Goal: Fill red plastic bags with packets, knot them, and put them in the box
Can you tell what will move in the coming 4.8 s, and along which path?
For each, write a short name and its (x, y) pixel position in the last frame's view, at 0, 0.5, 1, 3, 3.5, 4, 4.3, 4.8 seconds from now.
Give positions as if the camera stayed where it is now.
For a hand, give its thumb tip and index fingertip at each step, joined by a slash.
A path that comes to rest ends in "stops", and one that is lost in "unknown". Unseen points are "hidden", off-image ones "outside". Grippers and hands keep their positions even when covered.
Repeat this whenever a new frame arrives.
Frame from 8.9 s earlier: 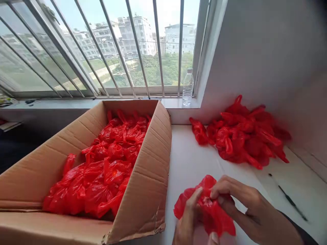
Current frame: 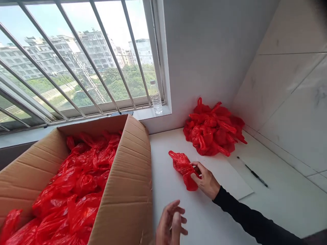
red plastic bag: (184, 169) (192, 189) (192, 197) (186, 205) (192, 204) (192, 207) (198, 209) (201, 208)
right hand: (191, 174)/(188, 167) (191, 173)/(191, 168) (200, 163)/(200, 167) unknown

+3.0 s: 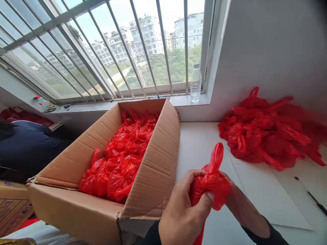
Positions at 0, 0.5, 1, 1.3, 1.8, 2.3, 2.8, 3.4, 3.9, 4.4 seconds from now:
red plastic bag: (211, 187) (214, 190) (212, 193) (219, 197) (223, 197) (225, 198) (233, 202) (238, 201) (233, 196) (234, 196)
left hand: (207, 190)/(206, 177) (208, 183)/(209, 183) (196, 187)/(197, 184) (203, 192)/(206, 188) (197, 199)/(197, 198) (194, 200)/(192, 191) (202, 207)/(196, 192) (204, 193)/(199, 192) (204, 202)/(199, 191) (198, 195)/(193, 187)

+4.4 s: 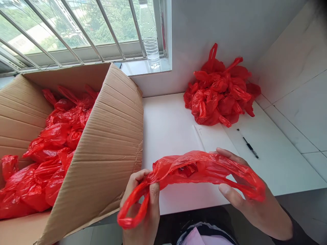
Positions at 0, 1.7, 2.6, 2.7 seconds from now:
red plastic bag: (190, 169) (174, 210) (179, 189) (182, 191)
left hand: (156, 181)/(151, 174) (185, 202)/(188, 187) (169, 187)/(183, 175) (168, 184)/(182, 172)

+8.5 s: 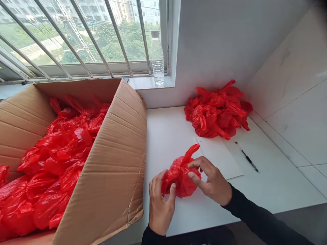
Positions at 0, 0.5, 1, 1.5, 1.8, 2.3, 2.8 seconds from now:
red plastic bag: (182, 177) (183, 177) (184, 175) (188, 175) (194, 172) (194, 174) (188, 177)
left hand: (172, 183)/(167, 171) (163, 180)/(163, 177) (163, 174)/(165, 173) (164, 173)/(161, 168) (173, 173)/(175, 166) (179, 191)/(180, 181) (180, 179)/(170, 177)
right hand: (192, 173)/(189, 168) (204, 165)/(202, 167) (208, 161)/(207, 164) (217, 165)/(215, 165) (219, 171)/(220, 175) (230, 179)/(236, 169) (200, 193)/(200, 181)

